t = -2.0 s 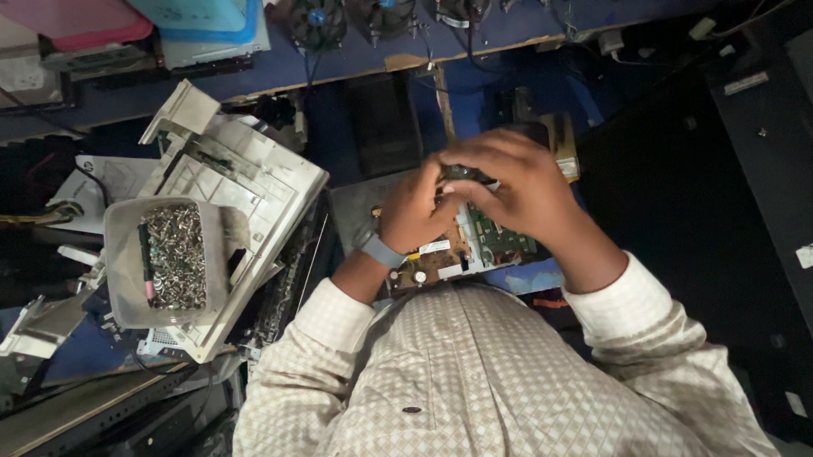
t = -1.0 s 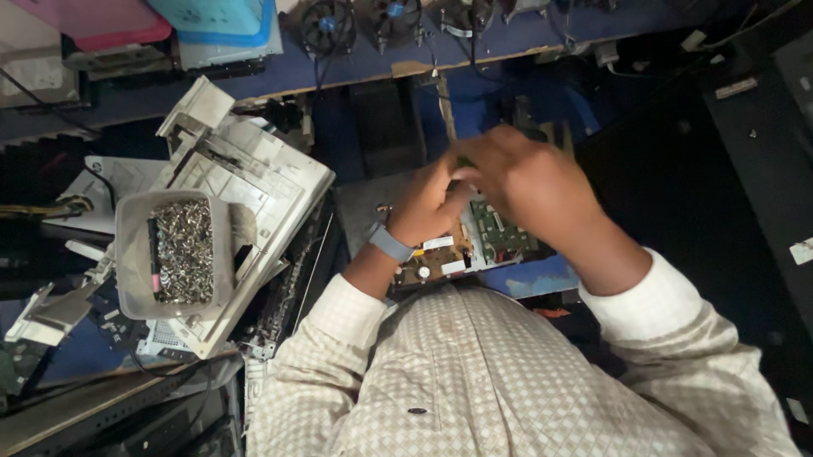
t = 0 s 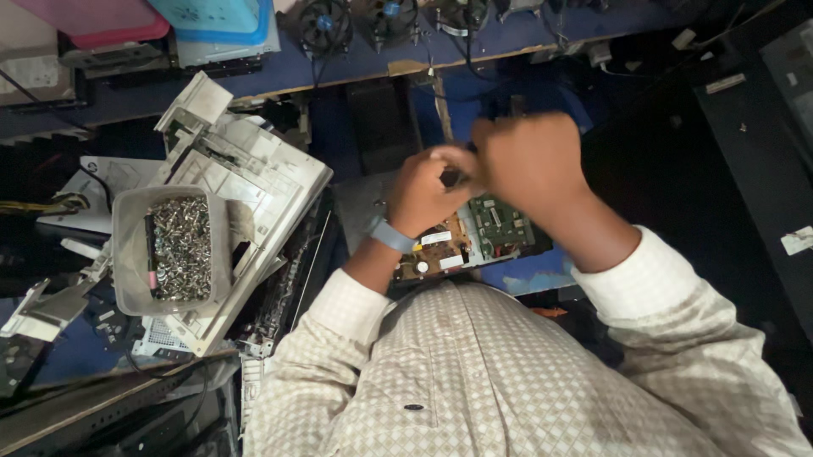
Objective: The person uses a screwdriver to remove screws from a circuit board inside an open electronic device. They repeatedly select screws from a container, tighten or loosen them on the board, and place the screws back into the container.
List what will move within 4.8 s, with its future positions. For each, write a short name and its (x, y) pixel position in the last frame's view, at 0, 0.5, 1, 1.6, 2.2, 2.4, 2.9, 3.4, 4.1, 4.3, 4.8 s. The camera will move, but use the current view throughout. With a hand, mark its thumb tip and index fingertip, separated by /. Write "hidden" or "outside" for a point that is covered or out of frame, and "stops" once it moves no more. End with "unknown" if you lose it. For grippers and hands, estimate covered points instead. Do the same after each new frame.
green-handled screwdriver: (467, 152) (469, 156) (467, 157) (450, 152) (463, 151) (458, 155) (448, 158) (401, 275) (389, 302) (392, 304) (363, 290)
left hand: (481, 182)/(474, 166) (478, 185)/(473, 171) (476, 178)/(463, 164) (463, 165)/(459, 145) (456, 174)/(464, 156) (458, 172)/(463, 152) (445, 176)/(461, 161) (421, 269)/(416, 251) (408, 300)/(398, 280) (410, 304)/(394, 289) (351, 289)/(350, 271)
right hand: (450, 155)/(493, 148) (450, 158)/(498, 158) (453, 164)/(497, 167) (473, 159)/(456, 120) (457, 169)/(477, 141) (473, 165)/(462, 139) (454, 182)/(453, 137) (763, 130)/(773, 120) (760, 132)/(761, 127) (711, 154)/(715, 157) (481, 310)/(477, 309)

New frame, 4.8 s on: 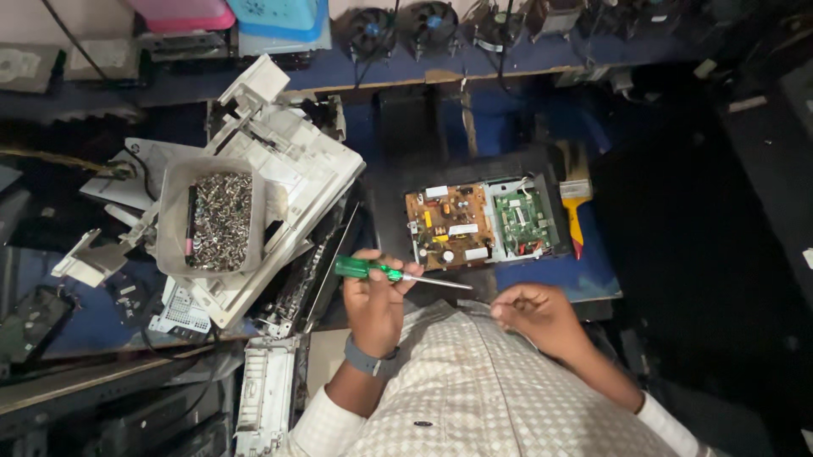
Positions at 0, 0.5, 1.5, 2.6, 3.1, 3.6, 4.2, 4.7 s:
green-handled screwdriver: (387, 273) (380, 268) (393, 272) (399, 284) (394, 278) (391, 181) (393, 167) (394, 168)
left hand: (377, 269)/(377, 254) (365, 269)/(366, 251) (376, 268)/(378, 257) (396, 289)/(395, 271) (392, 278)/(389, 253) (399, 193)/(395, 169) (398, 180)/(397, 154) (398, 180)/(399, 158)
right hand: (498, 310)/(494, 309) (497, 292)/(489, 281) (490, 290)/(481, 287) (490, 287)/(480, 285) (490, 262)/(482, 258) (384, 207)/(374, 158) (390, 182)/(382, 147) (391, 184)/(382, 149)

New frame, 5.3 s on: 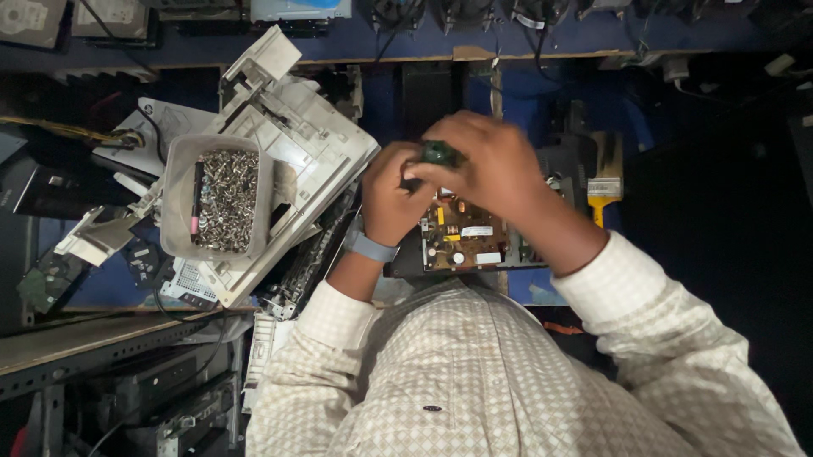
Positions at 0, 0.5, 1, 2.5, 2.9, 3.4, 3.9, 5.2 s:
green-handled screwdriver: (436, 156) (431, 153) (413, 166) (406, 170) (416, 162) (414, 159) (422, 137) (336, 183)
left hand: (433, 173)/(425, 152) (436, 170)/(429, 158) (431, 165)/(434, 157) (429, 171)/(420, 140) (434, 173)/(426, 149) (430, 165)/(426, 147) (420, 154)/(421, 132) (342, 185)/(323, 173)
right hand: (413, 174)/(430, 138) (408, 162)/(433, 142) (407, 157)/(429, 134) (416, 187)/(406, 143) (412, 171)/(431, 154) (408, 178)/(426, 133) (412, 160)/(424, 105) (430, 192)/(439, 187)

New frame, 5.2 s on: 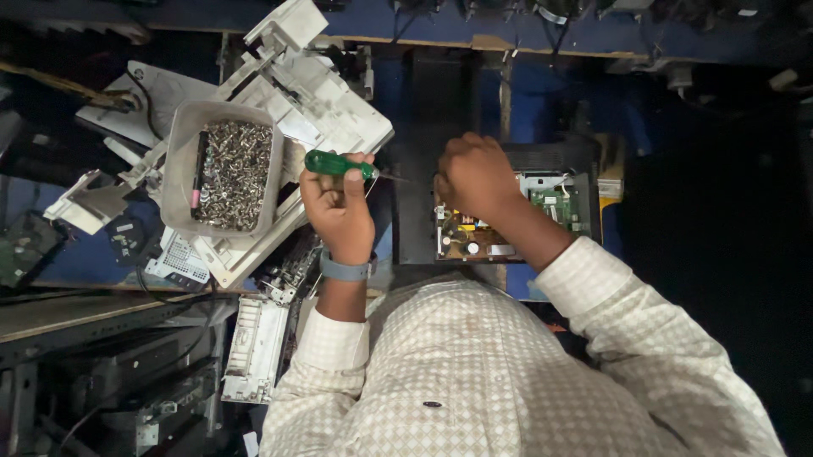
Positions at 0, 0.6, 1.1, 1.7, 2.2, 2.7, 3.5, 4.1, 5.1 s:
green-handled screwdriver: (349, 168) (349, 177) (342, 189) (194, 237) (189, 246) (280, 232) (380, 181) (414, 214) (402, 209)
clear plastic tub of screws: (224, 171) (224, 171) (224, 171) (227, 169) (230, 177) (369, 204) (476, 220) (489, 219) (484, 223)
left hand: (356, 170)/(336, 156) (358, 179)/(342, 169) (345, 190)/(335, 176) (218, 207)/(175, 210) (216, 230)/(170, 211) (309, 248)/(281, 203) (411, 210)/(406, 184) (435, 240)/(436, 201) (428, 242)/(433, 200)
right hand: (441, 184)/(450, 179) (441, 182)/(441, 175) (441, 166)/(442, 162) (491, 201)/(496, 188) (518, 221)/(523, 210) (548, 227)/(553, 219) (558, 241)/(562, 229) (520, 246)/(520, 240) (539, 242)/(547, 223)

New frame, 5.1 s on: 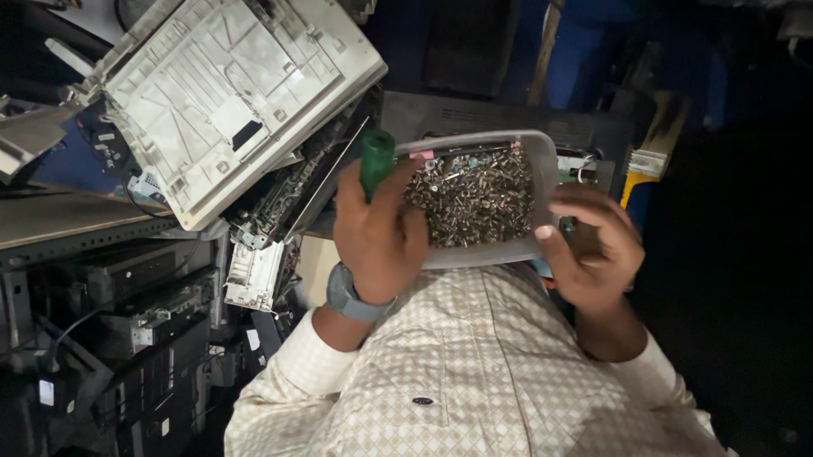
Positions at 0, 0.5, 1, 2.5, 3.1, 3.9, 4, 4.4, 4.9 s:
green-handled screwdriver: (375, 165) (343, 166) (339, 157) (352, 156) (353, 159) (361, 163) (361, 160) stops
clear plastic tub of screws: (470, 199) (467, 198) (466, 199) (467, 195) (466, 196) (455, 204) stops
left hand: (405, 208)/(413, 159) (382, 203)/(394, 164) (377, 201)/(389, 162) (383, 201)/(401, 164) (386, 205)/(404, 168) (383, 208)/(400, 173) stops
right hand: (540, 223)/(554, 202) (549, 224)/(569, 199) (549, 227)/(568, 198) (549, 229)/(566, 202) (547, 229)/(564, 204) (527, 224)/(530, 229) (533, 220)/(533, 226) (527, 224)/(532, 230) (518, 228)/(529, 239)

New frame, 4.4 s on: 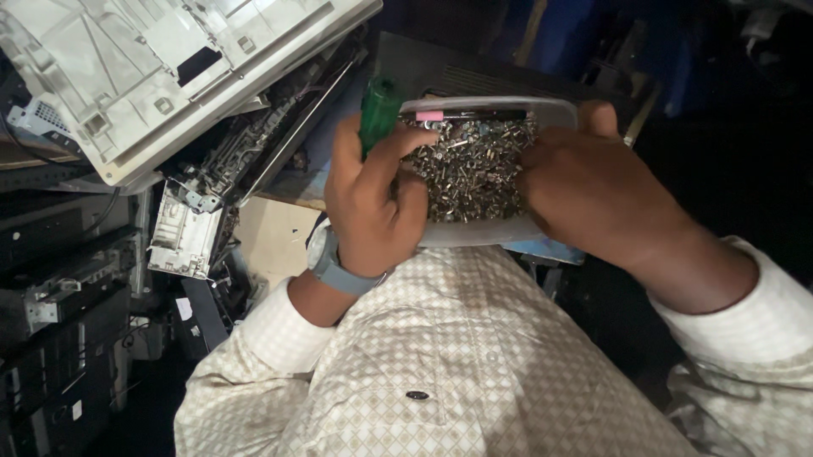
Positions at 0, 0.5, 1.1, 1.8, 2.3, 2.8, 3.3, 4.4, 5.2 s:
green-handled screwdriver: (379, 117) (374, 115) (369, 114) (508, 227) (533, 260) (417, 197) (433, 283) (409, 186) (652, 282)
clear plastic tub of screws: (480, 171) (476, 172) (476, 172) (489, 165) (489, 165) (474, 150) (278, 43) (191, 36) (191, 36)
left hand: (400, 172)/(424, 135) (398, 172)/(420, 130) (393, 173)/(417, 132) (530, 258)/(516, 245) (561, 295)/(586, 274) (454, 257)/(459, 245) (449, 333)/(448, 326) (428, 247)/(434, 236) (456, 226)/(460, 213)
right hand: (546, 202)/(552, 209) (536, 206)/(549, 218) (525, 200)/(532, 200) (572, 250)/(575, 242) (555, 262)/(551, 256) (551, 160)/(549, 155) (388, 53)/(383, 55) (435, 207)/(426, 167) (699, 303)/(733, 276)

